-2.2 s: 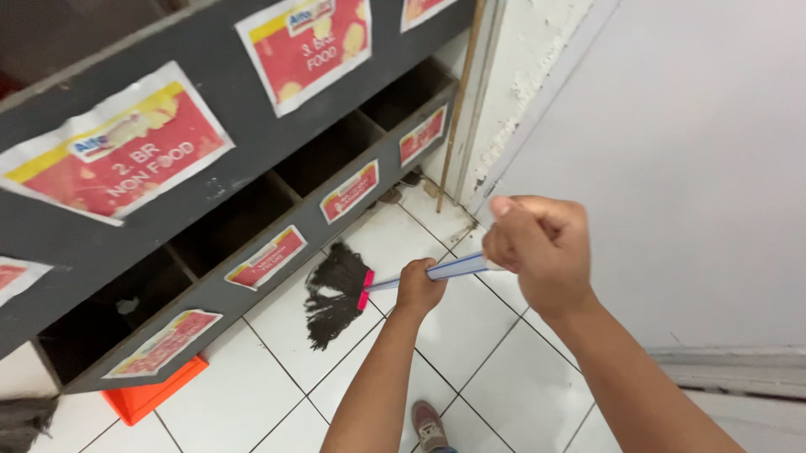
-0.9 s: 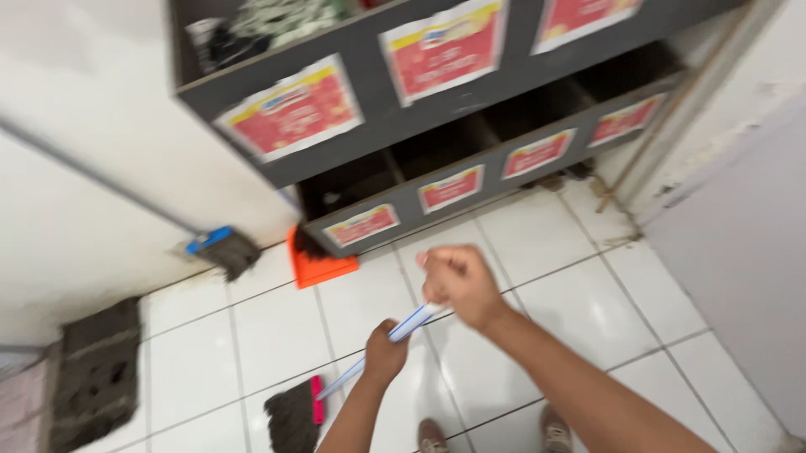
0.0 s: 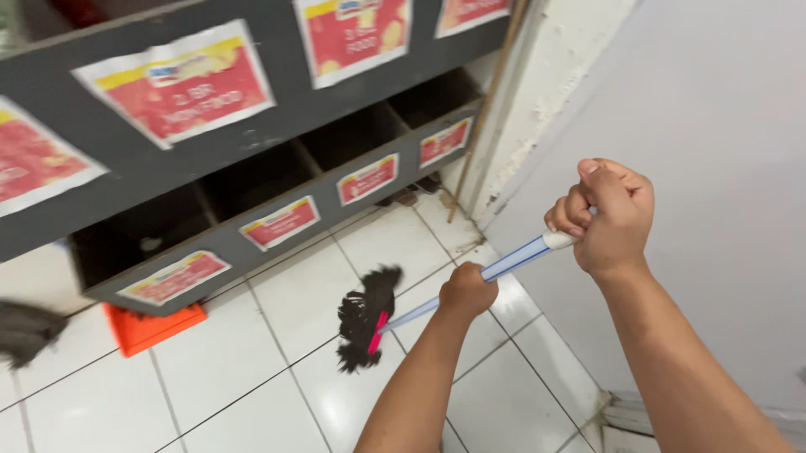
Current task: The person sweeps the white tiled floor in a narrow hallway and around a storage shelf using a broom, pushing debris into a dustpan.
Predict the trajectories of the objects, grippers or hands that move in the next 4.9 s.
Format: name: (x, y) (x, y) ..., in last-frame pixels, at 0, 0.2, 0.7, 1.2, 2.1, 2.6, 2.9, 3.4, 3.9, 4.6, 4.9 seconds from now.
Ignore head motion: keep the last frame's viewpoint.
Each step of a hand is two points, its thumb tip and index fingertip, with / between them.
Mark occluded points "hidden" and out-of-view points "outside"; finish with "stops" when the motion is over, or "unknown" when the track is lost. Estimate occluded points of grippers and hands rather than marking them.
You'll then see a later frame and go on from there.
string mop with pink clamp and light blue handle: (418, 312) (349, 371) outside outside (485, 394) outside outside (356, 395) (444, 406) outside outside
left hand: (492, 275)/(487, 282) (438, 307)/(431, 311) outside outside (588, 384)/(573, 383) outside outside (434, 331)/(434, 325) (509, 329)/(499, 332) outside (545, 432)/(541, 430)
right hand: (587, 164)/(601, 204) (503, 184)/(515, 216) outside outside (743, 300)/(763, 326) outside outside (528, 287)/(554, 323) (569, 233)/(594, 258) outside (670, 348)/(693, 371)

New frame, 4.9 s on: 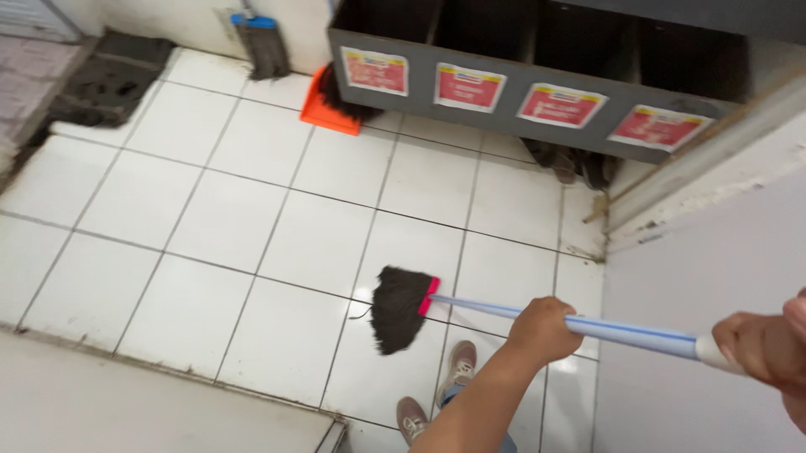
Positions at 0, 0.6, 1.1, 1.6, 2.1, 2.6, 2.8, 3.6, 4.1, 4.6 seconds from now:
string mop with pink clamp and light blue handle: (485, 307) (392, 333) (612, 338) (679, 376) (384, 391) (315, 355) (386, 317) (279, 194) (254, 218) (201, 246)
left hand: (580, 327)/(574, 329) (447, 344)/(444, 334) (692, 362)/(681, 365) (795, 418)/(771, 423) (458, 382)/(455, 385) (404, 376)/(408, 354) (491, 344)/(493, 330) (342, 209)/(351, 204) (323, 221)/(336, 222) (301, 241)/(324, 246)
right hand: (790, 310)/(795, 347) (579, 325)/(600, 360) outside outside (601, 442)/(600, 430) (473, 401)/(508, 405) (575, 348)/(591, 361) (370, 189)/(394, 192) (348, 216)/(349, 228) (301, 248)/(296, 244)

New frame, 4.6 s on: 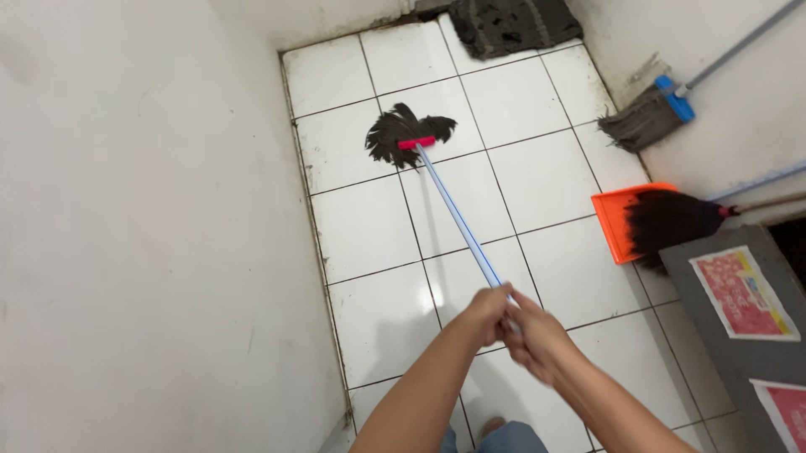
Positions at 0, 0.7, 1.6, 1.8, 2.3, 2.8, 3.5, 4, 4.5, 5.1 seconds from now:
string mop with pink clamp and light blue handle: (453, 211) (445, 171) (502, 149) (530, 197) (518, 105) (501, 165) (494, 150) (489, 122) (518, 173) (511, 131)
left hand: (507, 284)/(515, 304) (480, 236)/(491, 250) (562, 221)/(573, 235) (597, 275)/(599, 293) (534, 182)/(550, 197) (562, 225)/(555, 234) (534, 219)/(514, 210) (497, 193)/(510, 206) (558, 252)/(568, 274) (548, 206)/(555, 218)
right hand: (512, 308)/(507, 290) (484, 227)/(475, 243) (575, 218)/(560, 208) (617, 293)/(603, 288) (540, 178)/(539, 173) (583, 254)/(568, 266) (558, 245)/(549, 238) (522, 184)/(518, 185) (601, 249)/(580, 252) (560, 200)/(546, 198)

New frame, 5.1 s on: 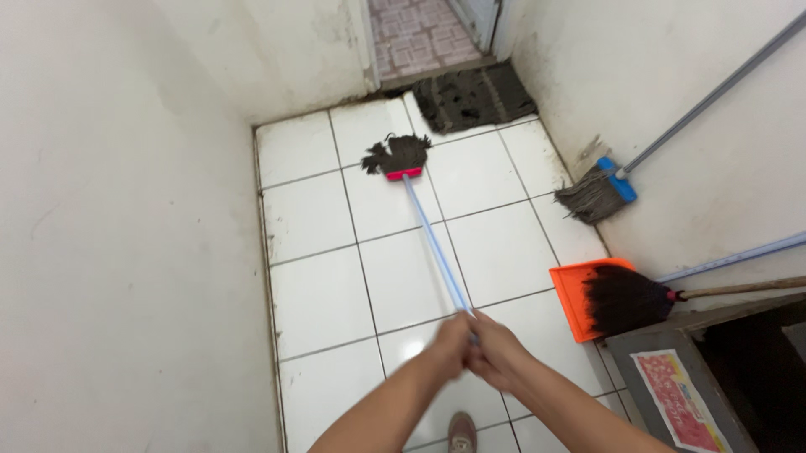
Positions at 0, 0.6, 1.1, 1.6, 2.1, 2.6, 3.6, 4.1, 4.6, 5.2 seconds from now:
string mop with pink clamp and light blue handle: (432, 239) (415, 246) (441, 326) (412, 260) (455, 326) (440, 324) (422, 265) (430, 261) (385, 270) (465, 304)
left hand: (470, 314)/(480, 324) (458, 292)/(467, 310) (531, 412)/(546, 429) (459, 313)/(472, 327) (549, 354)/(561, 351) (490, 354)/(496, 362) (492, 314)/(490, 299) (534, 271)/(521, 271) (473, 244)/(462, 250) (567, 297)/(557, 305)
right hand: (473, 316)/(464, 310) (458, 304)/(446, 313) (525, 423)/(511, 440) (458, 318)/(454, 332) (543, 373)/(546, 392) (481, 364)/(486, 374) (483, 347)/(480, 316) (560, 249)/(558, 269) (458, 213)/(469, 248) (622, 271)/(623, 306)

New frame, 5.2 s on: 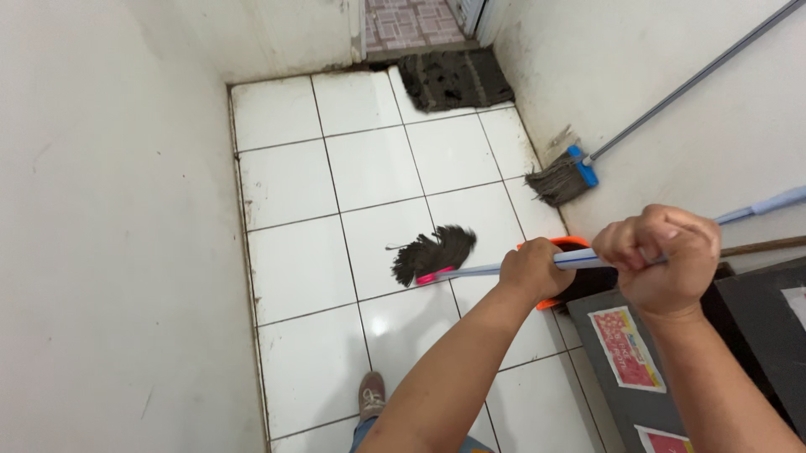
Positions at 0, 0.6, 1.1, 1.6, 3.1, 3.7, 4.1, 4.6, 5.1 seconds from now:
string mop with pink clamp and light blue handle: (480, 271) (357, 293) (490, 260) (435, 298) outside (443, 272) (434, 266) outside (661, 420)
left hand: (572, 267)/(560, 275) (439, 276)/(434, 284) (551, 272)/(538, 280) (545, 277)/(527, 282) outside (490, 292)/(486, 294) (452, 294)/(453, 292) outside outside
right hand: (664, 227)/(661, 261) (501, 251)/(506, 272) (586, 253)/(586, 283) (645, 220)/(641, 248) outside (599, 303)/(586, 325) (561, 338)/(562, 356) outside outside

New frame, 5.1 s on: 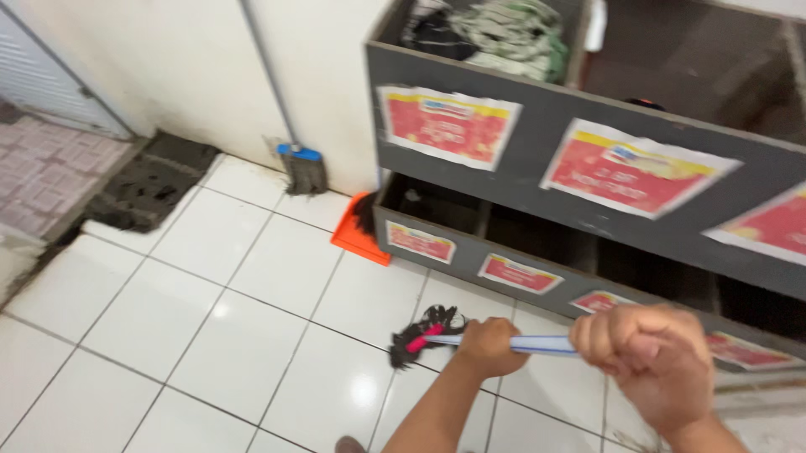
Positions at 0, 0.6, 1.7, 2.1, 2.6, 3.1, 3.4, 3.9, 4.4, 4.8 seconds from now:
string mop with pink clamp and light blue handle: (451, 340) (232, 301) (549, 395) (284, 389) (92, 439) (352, 429) (516, 446) outside outside outside
left hand: (525, 351)/(516, 357) (301, 320)/(299, 304) (626, 418)/(615, 418) (379, 371)/(371, 378) (207, 417)/(189, 401) (424, 394)/(424, 391) (594, 428)/(582, 422) (498, 429)/(484, 428) outside outside/(265, 449)
right hand: (636, 337)/(646, 364) (312, 323)/(322, 333) outside (448, 331)/(462, 345) outside/(200, 450) (495, 423)/(514, 436) (685, 449)/outside (612, 439)/outside outside outside

